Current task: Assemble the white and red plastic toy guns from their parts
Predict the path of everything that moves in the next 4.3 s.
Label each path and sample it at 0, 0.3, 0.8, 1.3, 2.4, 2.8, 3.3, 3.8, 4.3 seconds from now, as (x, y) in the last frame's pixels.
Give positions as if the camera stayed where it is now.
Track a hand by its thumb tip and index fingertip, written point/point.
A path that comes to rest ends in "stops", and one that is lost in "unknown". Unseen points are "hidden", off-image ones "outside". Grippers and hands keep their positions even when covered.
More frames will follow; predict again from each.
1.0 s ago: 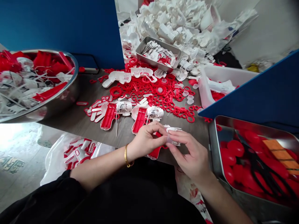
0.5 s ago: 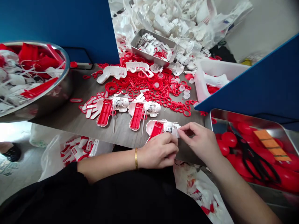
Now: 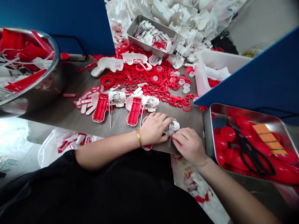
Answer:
white and red toy gun body: (161, 128) (161, 129) (162, 128) (161, 127) (155, 129) (155, 129) (155, 129) (148, 136) (147, 137)
white vented gun shell half: (136, 59) (136, 59) (136, 59) (136, 59) (135, 53) (144, 50) (165, 68) (159, 125) (158, 127)
left hand: (170, 134)/(173, 121) (167, 137)/(171, 122) (165, 137)/(164, 130) (164, 135)/(164, 133) (149, 73)/(149, 71) (143, 43)/(140, 47) (160, 75)/(158, 49) (153, 130)/(154, 117) (155, 133)/(151, 122)
right hand: (173, 136)/(171, 139) (173, 140)/(171, 140) (176, 138)/(175, 141) (168, 146)/(170, 152) (182, 122)/(180, 118) (172, 59)/(168, 60) (163, 86)/(174, 66) (164, 133)/(162, 118) (162, 135)/(161, 119)

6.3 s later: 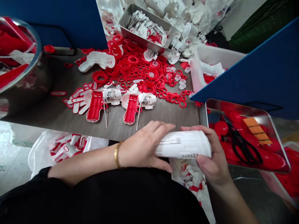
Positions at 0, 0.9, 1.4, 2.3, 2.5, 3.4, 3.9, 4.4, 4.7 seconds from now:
white and red toy gun body: (181, 139) (138, 132) (142, 138) (152, 143) (156, 148) (142, 139) (132, 130) (139, 132) (146, 129)
white vented gun shell half: (181, 150) (131, 128) (136, 135) (148, 139) (151, 143) (136, 136) (124, 126) (132, 126) (140, 121)
large red nozzle ring: hidden hidden (164, 122) (163, 115) (164, 115) (146, 114) (126, 100) (136, 102) (146, 102)
small red ring: hidden hidden hidden hidden hidden hidden (184, 103) (171, 113) (176, 135)
left hand: (175, 167)/(173, 133) (139, 123)/(145, 109) (147, 130)/(151, 115) (159, 126)/(163, 108) (160, 120)/(164, 110) (153, 129)/(149, 110) (125, 106)/(123, 92) (150, 121)/(140, 91) (157, 124)/(146, 86)
right hand: (192, 153)/(191, 127) (156, 90)/(153, 89) (163, 124)/(166, 112) (161, 133)/(168, 110) (166, 128)/(169, 116) (163, 109)/(161, 110) (179, 108)/(177, 102) (175, 116)/(171, 116) (177, 131)/(175, 125)

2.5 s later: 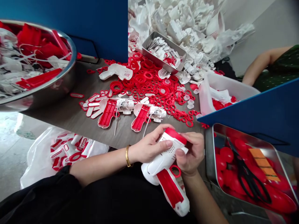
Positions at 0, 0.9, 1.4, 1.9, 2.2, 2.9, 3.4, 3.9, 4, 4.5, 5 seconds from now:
white and red toy gun body: (164, 168) (151, 155) (137, 145) (135, 143) (152, 144) (154, 153) (153, 149) (150, 164) (144, 154) (137, 138) (136, 138)
white vented gun shell half: (160, 162) (145, 151) (130, 140) (130, 137) (148, 136) (152, 142) (151, 143) (145, 173) (134, 150) (129, 137) (128, 136)
large red nozzle ring: (176, 135) (158, 131) (137, 115) (139, 116) (157, 120) (163, 127) (163, 131) (124, 143) (123, 141) (117, 129) (118, 127)
small red ring: hidden hidden (191, 123) (175, 131) (184, 158) (167, 147) (166, 149) hidden hidden hidden hidden
left hand: (173, 141)/(175, 130) (163, 147)/(159, 126) (139, 119)/(137, 105) (161, 139)/(156, 108) (168, 143)/(163, 106) (170, 158)/(166, 116) (168, 158)/(168, 123) (154, 156)/(154, 128) (160, 165)/(164, 138) (155, 148)/(156, 129) (153, 149)/(148, 136)
right hand: (177, 149)/(180, 137) (171, 126)/(169, 126) (186, 127)/(185, 121) (182, 135)/(178, 134) (187, 154)/(187, 149) (171, 145)/(172, 139) (172, 154)/(170, 153) (160, 161)/(154, 157) (164, 147)/(156, 147) (168, 105)/(169, 108) (157, 114)/(158, 105)

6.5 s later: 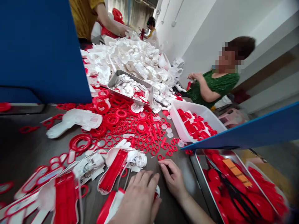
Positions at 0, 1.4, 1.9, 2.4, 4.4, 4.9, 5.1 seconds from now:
white and red toy gun body: (124, 204) (130, 195) stops
white vented gun shell half: (76, 121) (82, 123) stops
left hand: (156, 199)/(160, 177) (99, 115)/(95, 112) (56, 104)/(48, 102) (40, 103)/(31, 103) unknown

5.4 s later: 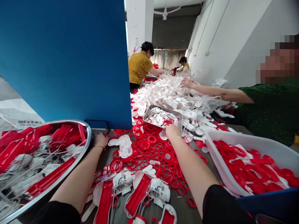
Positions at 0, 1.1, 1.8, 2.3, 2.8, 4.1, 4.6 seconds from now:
metal tray of small white parts: (163, 118) (167, 118) (157, 104) (171, 110) (157, 122) (164, 132) (169, 110)
white gun shell half: hidden hidden hidden (175, 105) (162, 123) hidden (161, 93)
white gun shell half: hidden hidden hidden hidden (157, 114) hidden (152, 84)
left hand: (110, 134)/(107, 132) (149, 158)/(152, 153) (150, 166)/(154, 159) (152, 162)/(157, 157) (154, 165)/(159, 159) unknown
right hand: (163, 130)/(165, 127) (179, 124)/(179, 126) (172, 113)/(172, 115) (176, 120)/(177, 120) (168, 132)/(165, 131) (171, 143)/(170, 143) (174, 118)/(173, 118)

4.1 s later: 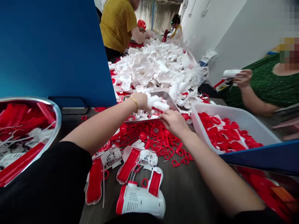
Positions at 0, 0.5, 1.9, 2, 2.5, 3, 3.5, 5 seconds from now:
metal tray of small white parts: (152, 107) (158, 82) (156, 97) stops
white gun shell half: hidden (148, 58) (134, 110) (131, 113) (127, 114) stops
white gun shell half: hidden (136, 41) (117, 106) (114, 105) (119, 103) stops
right hand: (159, 119)/(158, 118) (163, 92)/(162, 92) (156, 138)/(153, 130) (146, 142)/(142, 137) (155, 133)/(154, 127) (165, 140)/(165, 131) (174, 147)/(171, 143) (180, 165)/(179, 160)

